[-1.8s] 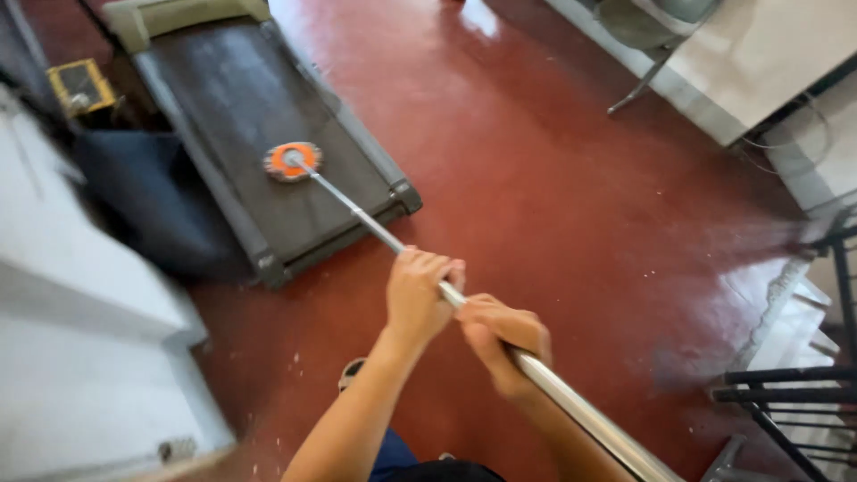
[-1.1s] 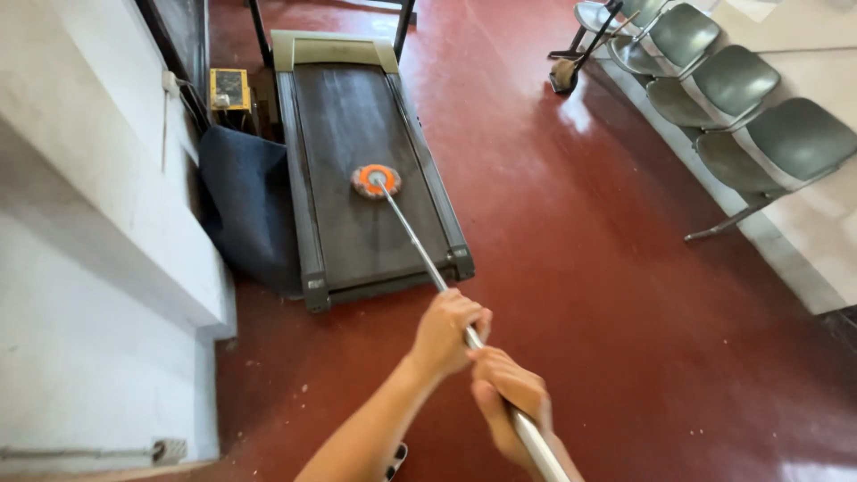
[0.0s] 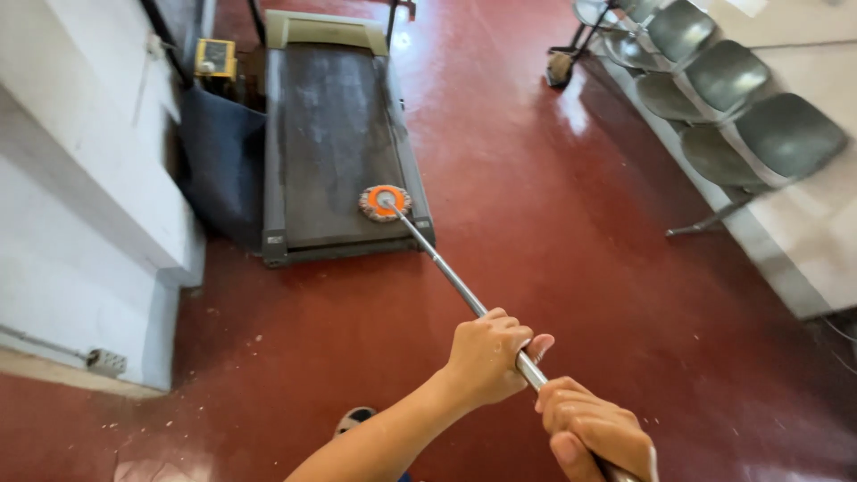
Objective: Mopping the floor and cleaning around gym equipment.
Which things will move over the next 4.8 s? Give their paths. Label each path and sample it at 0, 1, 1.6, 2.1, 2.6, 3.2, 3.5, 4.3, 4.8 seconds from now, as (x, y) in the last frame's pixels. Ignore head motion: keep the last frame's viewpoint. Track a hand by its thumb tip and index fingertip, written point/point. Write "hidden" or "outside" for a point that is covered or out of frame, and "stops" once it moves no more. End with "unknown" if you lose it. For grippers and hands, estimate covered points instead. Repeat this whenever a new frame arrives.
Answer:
spin mop with orange head and metal handle: (462, 291) (433, 212) (544, 312) (486, 265) (440, 198) (403, 114) (402, 81) (406, 101) (440, 113)
left hand: (544, 336)/(515, 358) (481, 259)/(474, 264) (611, 354)/(593, 369) (535, 308)/(515, 322) (477, 254)/(468, 259) (436, 175)/(435, 171) (431, 144)/(432, 138) (432, 162)/(429, 156) (479, 156)/(468, 170)
right hand: (554, 441)/(571, 464) (476, 279)/(498, 295) (698, 446)/(696, 468) (558, 351)/(571, 378) (482, 252)/(489, 275) (422, 135)/(424, 151) (423, 98)/(424, 113) (439, 120)/(441, 137) (539, 144)/(538, 169)

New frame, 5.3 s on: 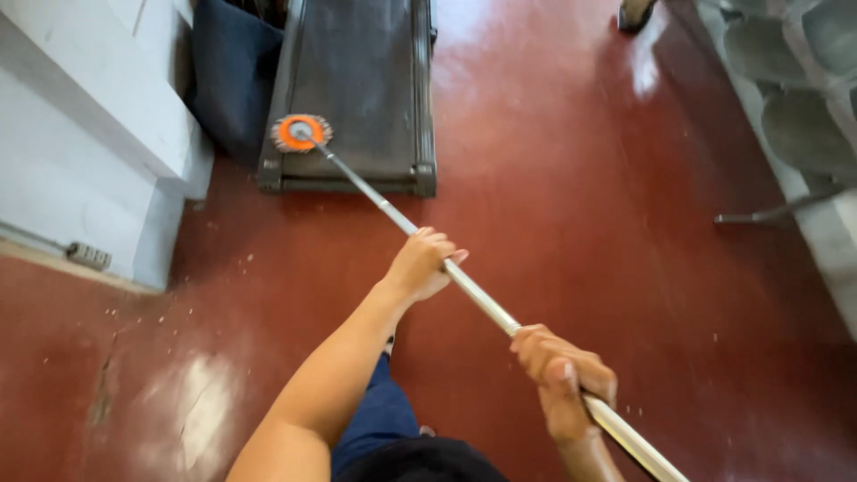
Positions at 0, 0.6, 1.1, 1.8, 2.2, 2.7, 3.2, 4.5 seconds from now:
spin mop with orange head and metal handle: (403, 222) (422, 350) (389, 302) (334, 393) (125, 424) outside outside outside
left hand: (456, 259)/(456, 265) (491, 366)/(488, 373) (467, 329)/(465, 340) (425, 398)/(424, 404) (293, 396)/(284, 401) outside outside outside
right hand: (561, 365)/(548, 400) outside outside outside outside outside outside outside

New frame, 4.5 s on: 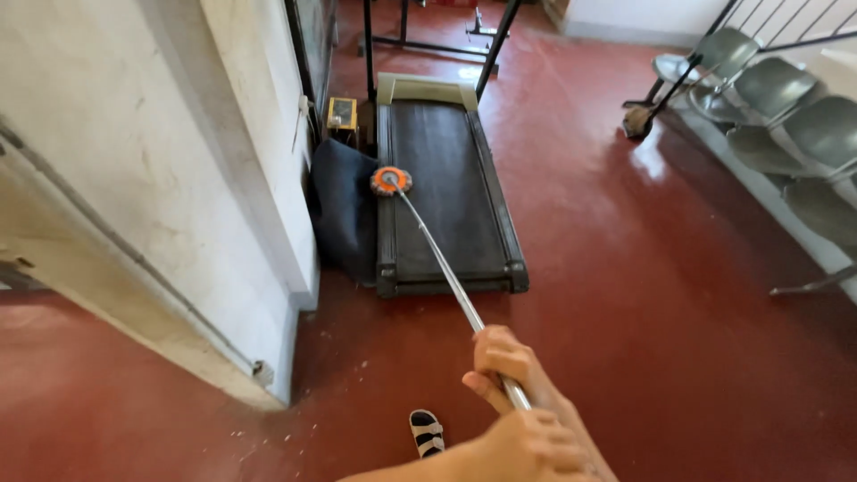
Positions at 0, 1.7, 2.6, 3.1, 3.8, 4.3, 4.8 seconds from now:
spin mop with orange head and metal handle: (450, 277) (431, 153) (449, 184) (473, 203) (445, 161) (494, 164) (593, 191)
left hand: (580, 454)/(569, 459) (474, 211)/(467, 225) (474, 245)/(465, 245) (518, 266)/(507, 275) (401, 300)/(394, 282) (484, 289)/(484, 261) (556, 291)/(553, 240)
right hand: (465, 388)/(480, 368) (450, 248)/(463, 255) (481, 264)/(479, 264) (521, 312)/(528, 327) (439, 213)/(442, 214) (503, 219)/(505, 223) (658, 272)/(675, 300)

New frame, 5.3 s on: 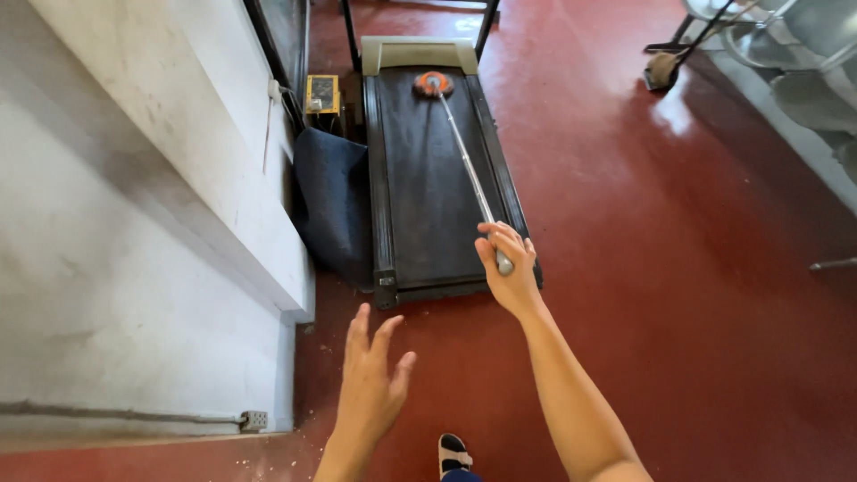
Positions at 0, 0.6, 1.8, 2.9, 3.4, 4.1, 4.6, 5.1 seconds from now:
spin mop with orange head and metal handle: (470, 171) (456, 171) (535, 250) (525, 352) outside (506, 246) outside (727, 426)
left hand: (411, 359)/(399, 320) (398, 353)/(391, 323) (472, 388)/(466, 344) outside outside outside/(499, 467) outside outside
right hand: (476, 245)/(482, 256) (457, 243)/(467, 249) (555, 341)/(564, 365) outside/(537, 480) outside (502, 337)/(507, 336) outside outside

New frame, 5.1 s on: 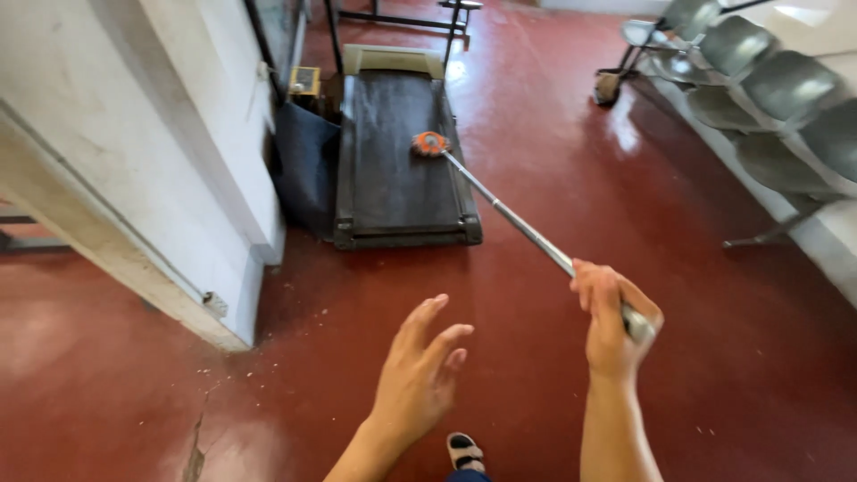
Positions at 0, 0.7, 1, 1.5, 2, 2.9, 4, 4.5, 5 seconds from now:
spin mop with orange head and metal handle: (518, 224) (473, 149) (514, 193) (649, 293) (549, 235) (390, 299) (490, 333) (398, 263) (418, 266)
left hand: (461, 353)/(465, 330) (393, 318)/(391, 298) (473, 322)/(475, 303) (551, 353)/(555, 339) (497, 362)/(492, 340) (454, 323)/(440, 344) (594, 388)/(585, 394) (438, 300)/(427, 310) (466, 291)/(455, 308)
right hand: (599, 277)/(586, 308) (512, 180)/(501, 200) (550, 249)/(546, 265) (778, 394)/(747, 413) (565, 310)/(569, 322) outside unknown

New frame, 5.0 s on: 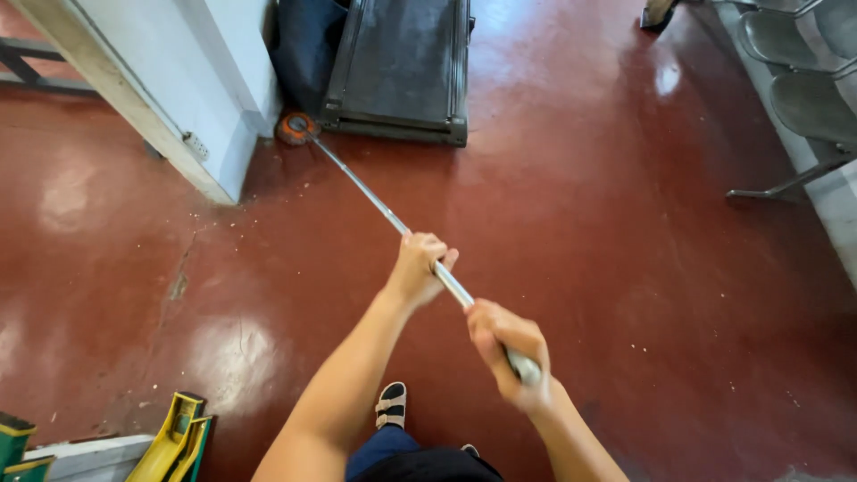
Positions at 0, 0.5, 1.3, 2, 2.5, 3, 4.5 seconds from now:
spin mop with orange head and metal handle: (396, 222) (451, 267) (576, 324) (595, 269) (639, 237) (698, 208) (690, 41)
left hand: (452, 253)/(438, 271) (505, 295)/(490, 309) (620, 364)/(600, 377) (624, 309)/(606, 320) (687, 288)/(680, 298) (784, 263)/(756, 274) (690, 96)/(683, 104)
right hand: (476, 334)/(488, 356) (528, 422)/(536, 437) outside (696, 478)/outside outside outside outside

